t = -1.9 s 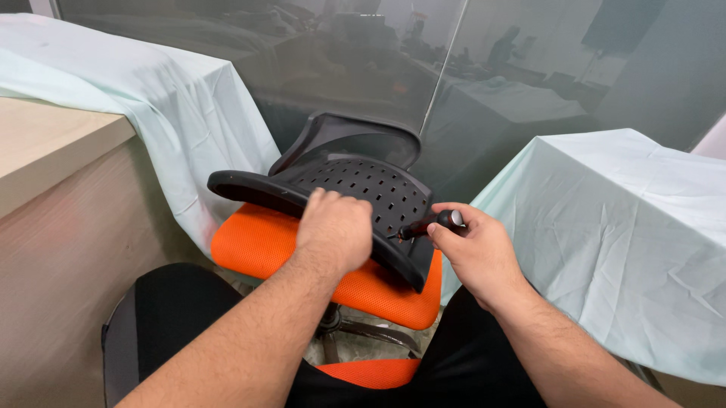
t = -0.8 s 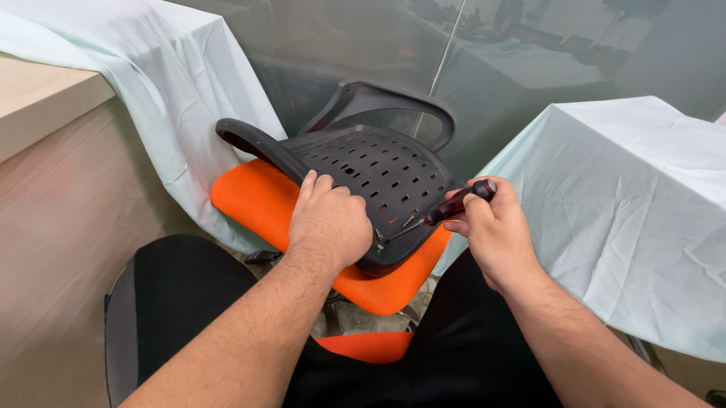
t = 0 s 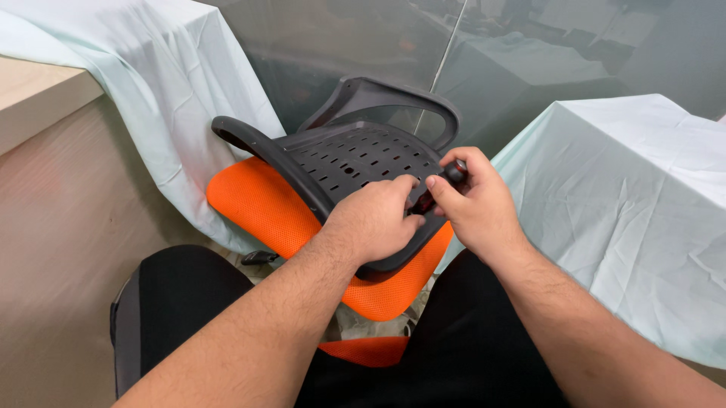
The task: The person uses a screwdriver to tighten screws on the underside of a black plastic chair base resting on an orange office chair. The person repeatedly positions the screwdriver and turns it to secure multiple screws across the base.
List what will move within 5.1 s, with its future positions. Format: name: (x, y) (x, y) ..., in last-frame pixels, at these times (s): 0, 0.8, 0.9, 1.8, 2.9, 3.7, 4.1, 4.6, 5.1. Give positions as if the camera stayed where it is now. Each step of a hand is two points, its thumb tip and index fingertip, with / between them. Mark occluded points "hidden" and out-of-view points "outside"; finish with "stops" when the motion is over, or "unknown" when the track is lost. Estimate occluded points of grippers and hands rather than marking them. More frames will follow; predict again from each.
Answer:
red and black screwdriver: (429, 199) (419, 192) (418, 191) (417, 194) (419, 195) (414, 193) stops
left hand: (420, 220)/(410, 192) (418, 212)/(409, 208) (422, 211)/(411, 195) (415, 217)/(404, 206) (419, 216)/(405, 201) (419, 215)/(408, 205) (413, 207)/(410, 199) (415, 219)/(403, 206) (413, 207)/(408, 201)
right hand: (430, 179)/(439, 166) (437, 173)/(424, 151) (429, 172)/(424, 156) (427, 170)/(432, 151) (428, 171)/(427, 152) (424, 170)/(421, 149) (434, 168)/(419, 148) (420, 171)/(422, 153) (435, 173)/(422, 154)

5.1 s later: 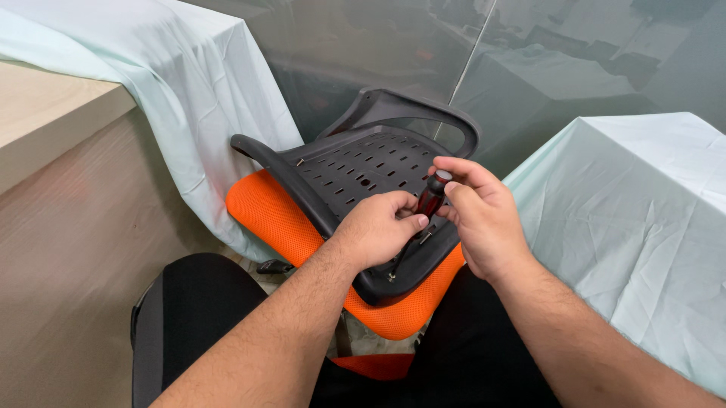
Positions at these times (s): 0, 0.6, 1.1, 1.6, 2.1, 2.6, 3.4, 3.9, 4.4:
right hand: (450, 187)/(438, 168) (438, 184)/(435, 165) (434, 181)/(427, 166) (432, 182)/(426, 165) (445, 179)/(431, 167) (442, 182)/(430, 170) (445, 187)/(431, 170) (427, 188)/(431, 169) (449, 184)/(440, 167)

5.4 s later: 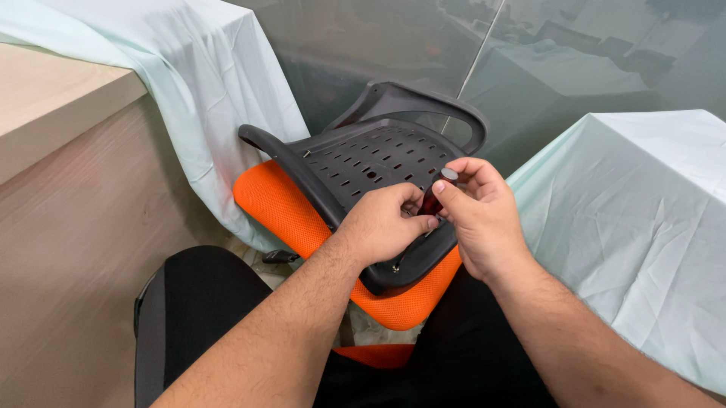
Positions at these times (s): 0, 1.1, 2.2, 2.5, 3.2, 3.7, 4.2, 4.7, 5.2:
left hand: (437, 224)/(424, 212) (435, 227)/(420, 213) (436, 227)/(425, 206) (430, 215)/(425, 208) (437, 218)/(429, 205) (436, 224)/(423, 212) (435, 222)/(428, 212) (440, 223)/(428, 204) (411, 237)/(426, 216)

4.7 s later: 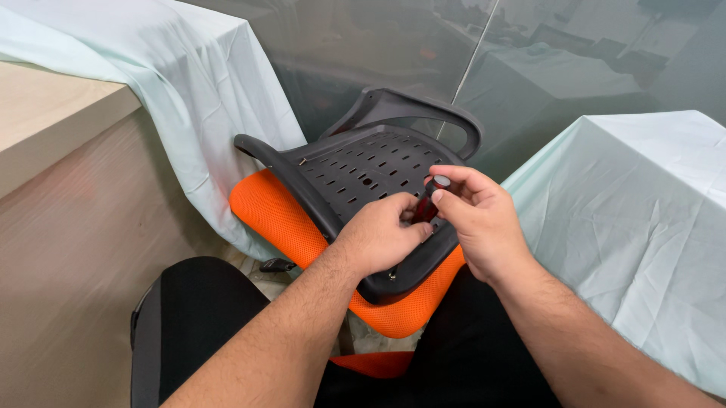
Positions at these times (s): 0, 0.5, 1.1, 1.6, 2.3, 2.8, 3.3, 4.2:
red and black screwdriver: (425, 210) (430, 213) (456, 211) (459, 213) (460, 215) (460, 216) (459, 216) (454, 223)
left hand: (435, 228)/(423, 209) (407, 242)/(421, 221) (401, 270)/(410, 253) (408, 276)/(406, 254) (400, 278)/(397, 243) (409, 269)/(406, 251) (394, 259)/(394, 252) (385, 243)/(397, 232)
right hand: (438, 194)/(435, 173) (436, 195)/(438, 175) (464, 186)/(462, 172) (467, 190)/(467, 177) (469, 192)/(468, 180) (467, 195)/(466, 183) (466, 192)/(466, 179) (469, 195)/(472, 179)

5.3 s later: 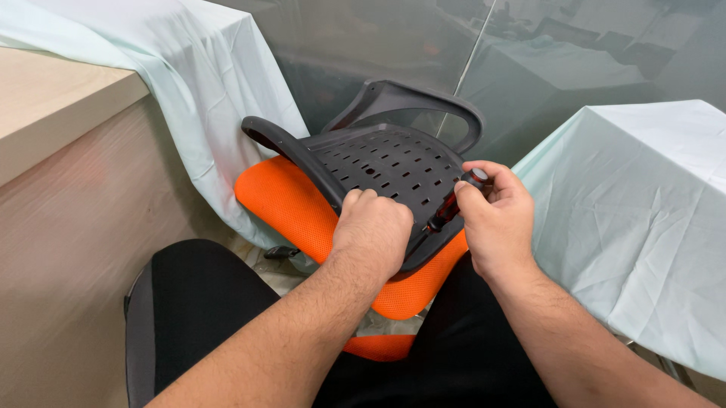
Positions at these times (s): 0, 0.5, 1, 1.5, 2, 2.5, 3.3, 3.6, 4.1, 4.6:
red and black screwdriver: (446, 211) (445, 209) (445, 209) (446, 204) (444, 207) (448, 193) (445, 185) (450, 184) (446, 182) (431, 180)
left hand: (386, 243)/(387, 238) (381, 240)/(376, 228) (386, 242)/(379, 235) (388, 247)/(383, 245) (390, 251)/(385, 245) (389, 244)/(381, 238) (379, 245)/(374, 244) (380, 244)/(373, 239) (376, 243)/(370, 248) (387, 244)/(384, 238)
right hand: (461, 183)/(464, 166) (459, 183)/(461, 167) (460, 181)/(462, 163) (466, 175)/(467, 158) (464, 177)/(466, 161) (485, 160)/(481, 147) (482, 153)/(478, 140) (486, 151)/(483, 137) (475, 150)/(474, 133) (452, 157)/(452, 114)

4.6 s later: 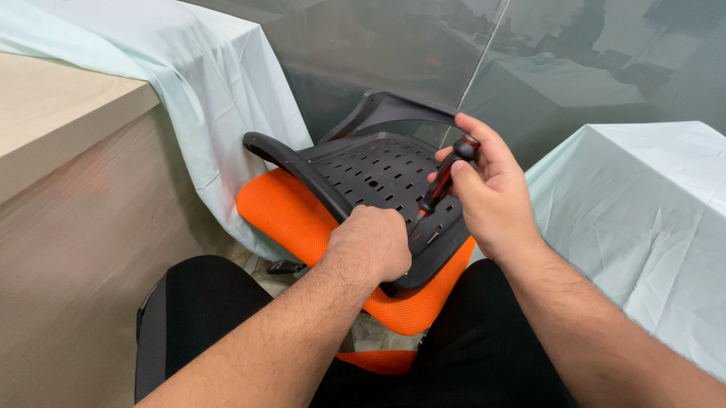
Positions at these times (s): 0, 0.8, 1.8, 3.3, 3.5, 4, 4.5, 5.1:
left hand: (392, 252)/(388, 246) (440, 214)/(429, 205) (451, 215)/(436, 210) (435, 201)/(438, 213) (441, 208)/(433, 214) (431, 196)/(433, 209) (436, 199)/(436, 212) (434, 200)/(441, 211)
right hand: (458, 167)/(459, 125) (450, 166)/(447, 131) (452, 168)/(459, 132) (478, 163)/(455, 140) (463, 157)/(459, 145) (484, 160)/(461, 145) (468, 158)/(455, 147) (473, 160)/(451, 147)

